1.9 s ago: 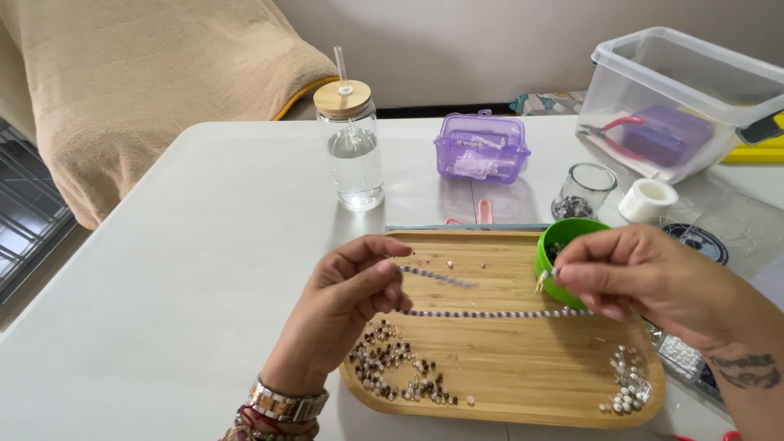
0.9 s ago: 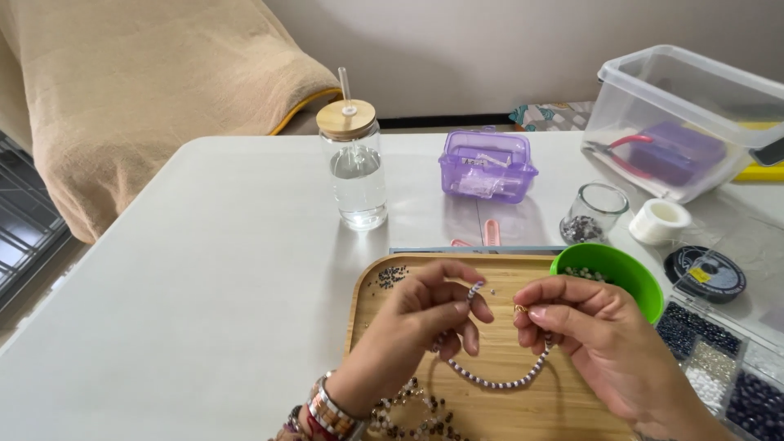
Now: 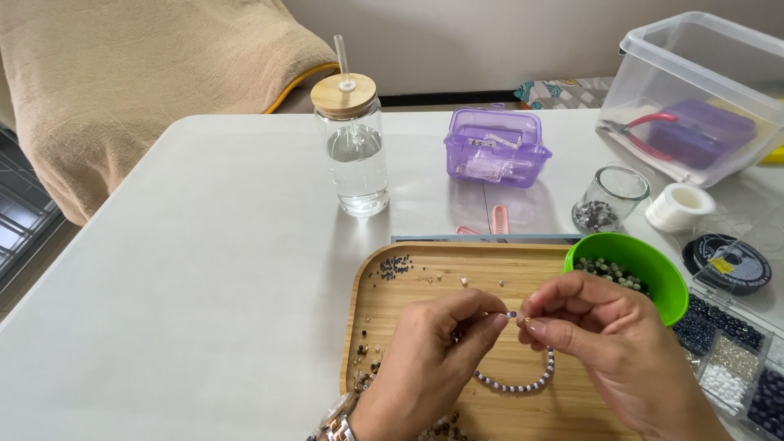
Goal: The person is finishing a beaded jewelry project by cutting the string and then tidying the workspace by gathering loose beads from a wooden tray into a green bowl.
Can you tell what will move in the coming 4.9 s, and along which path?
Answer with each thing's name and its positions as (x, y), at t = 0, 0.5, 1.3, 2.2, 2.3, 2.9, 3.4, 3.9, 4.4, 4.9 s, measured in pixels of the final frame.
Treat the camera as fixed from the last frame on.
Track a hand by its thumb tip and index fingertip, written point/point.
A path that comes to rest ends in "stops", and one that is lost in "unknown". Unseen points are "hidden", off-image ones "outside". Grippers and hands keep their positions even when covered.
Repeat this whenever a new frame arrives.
purple and white beaded necklace: (517, 387) (520, 386) (517, 353) (700, 329) (697, 323) (555, 369) (499, 346) (521, 343) (524, 350) (529, 349)
left hand: (504, 318)/(507, 331) (507, 328)/(512, 327) (484, 290)/(490, 280) (512, 368)/(505, 291) (503, 384)/(494, 298) (486, 342)/(485, 282) (431, 343)/(437, 308) (498, 372)/(484, 292) (521, 344)/(505, 270) (537, 342)/(515, 267)
right hand: (531, 329)/(533, 309) (522, 339)/(510, 311) (561, 305)/(556, 292) (702, 199)/(706, 179) (700, 204)/(701, 181) (565, 304)/(560, 308) (514, 271)/(512, 280) (506, 264)/(501, 275) (507, 266)/(507, 267) (518, 261)/(514, 265)

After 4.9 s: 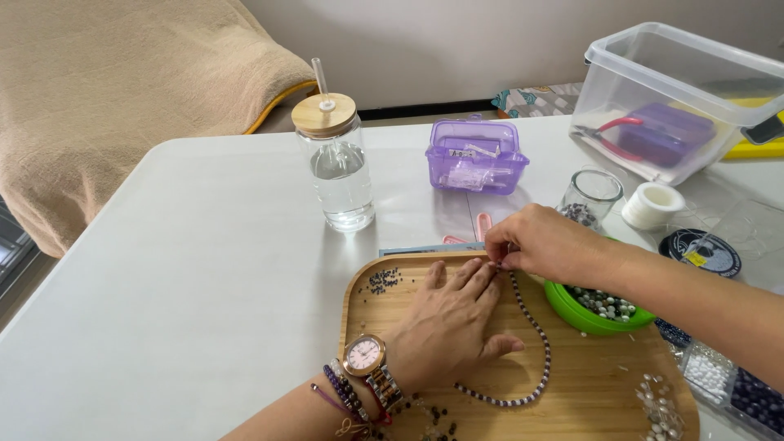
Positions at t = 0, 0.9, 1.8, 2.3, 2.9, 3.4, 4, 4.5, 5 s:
purple and white beaded necklace: (521, 349) (508, 341) (508, 341) (508, 341) (508, 341) (508, 341) (513, 336) (499, 315) (475, 290)
green bowl of beads: (598, 301) (598, 301) (710, 293) outside (733, 332) (715, 336) (524, 252) stops
left hand: (527, 341)/(502, 270) (453, 328)/(442, 256) unknown
right hand: (505, 264)/(501, 268) (629, 332)/(620, 280) (747, 372)/(735, 344) outside outside/(763, 374) (760, 409)/(748, 382) (559, 282)/(545, 267) stops

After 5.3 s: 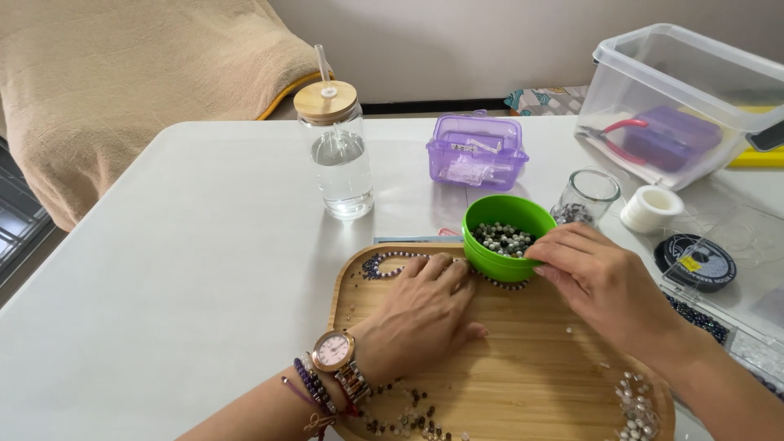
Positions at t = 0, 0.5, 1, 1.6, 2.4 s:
purple and white beaded necklace: (410, 260) (430, 262) (468, 265) (433, 266) (464, 266)
green bowl of beads: (508, 239) (524, 230) (558, 228) (595, 275) (583, 276)
left hand: (490, 329)/(470, 281) (521, 328)/(497, 270) (540, 341)/(537, 283) (523, 304)/(536, 243) (443, 299)/(449, 288)
right hand: (538, 269)/(527, 254) (554, 263)/(545, 246) (597, 266)/(587, 247) (631, 328)/(622, 307) (607, 329)/(602, 311)

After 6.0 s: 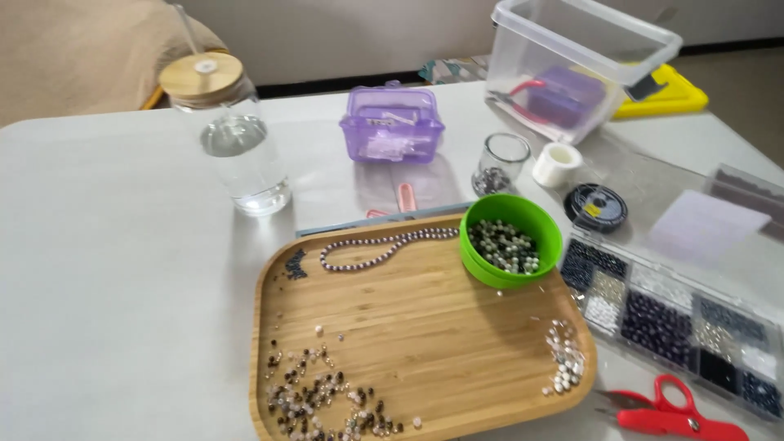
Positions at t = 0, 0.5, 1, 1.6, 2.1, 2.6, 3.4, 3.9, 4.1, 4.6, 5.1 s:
small glass jar of beads: (499, 165) (494, 169) (510, 122) (491, 325) (483, 361) (511, 359) (530, 325) (487, 140) (471, 165) stops

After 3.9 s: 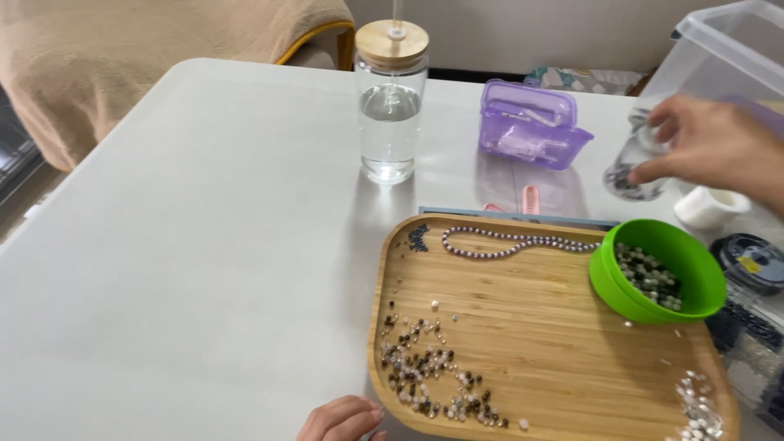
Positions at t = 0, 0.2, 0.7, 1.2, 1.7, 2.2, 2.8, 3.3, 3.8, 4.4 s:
small glass jar of beads: (641, 157) (613, 180) (608, 185) stops
left hand: (383, 432)/(382, 410) outside/(380, 419) (385, 425)/(383, 410) (380, 426)/(380, 421) (379, 428)/(378, 422) (370, 428)/(369, 426) (366, 427)/(364, 429) outside/(389, 398) (271, 416)/(253, 388) (263, 416)/(259, 400)
right hand: (626, 178)/(650, 124) (604, 191)/(622, 147) (627, 196)/(637, 150) (502, 425)/(495, 423) (483, 419)/(479, 416) (433, 414)/(433, 413) (427, 408)/(430, 408) outside (435, 428)/(429, 418) (413, 410)/(413, 410)

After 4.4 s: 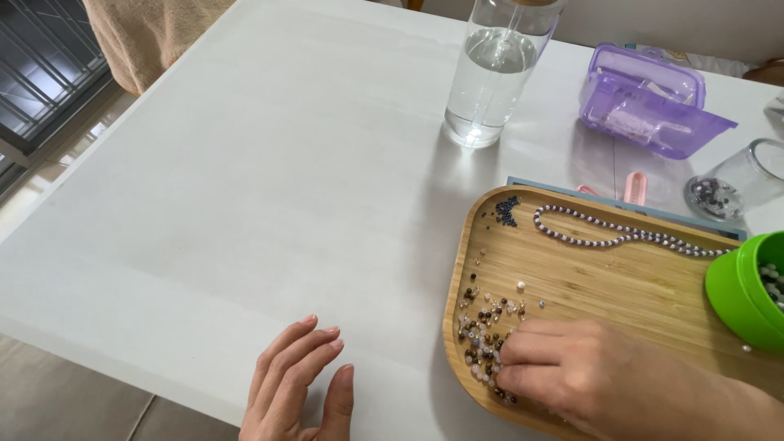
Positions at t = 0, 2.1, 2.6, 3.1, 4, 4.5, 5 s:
right hand: (510, 390)/(502, 388) outside outside outside (527, 391)/(504, 323) (510, 375)/(484, 319) (569, 401)/(546, 382)

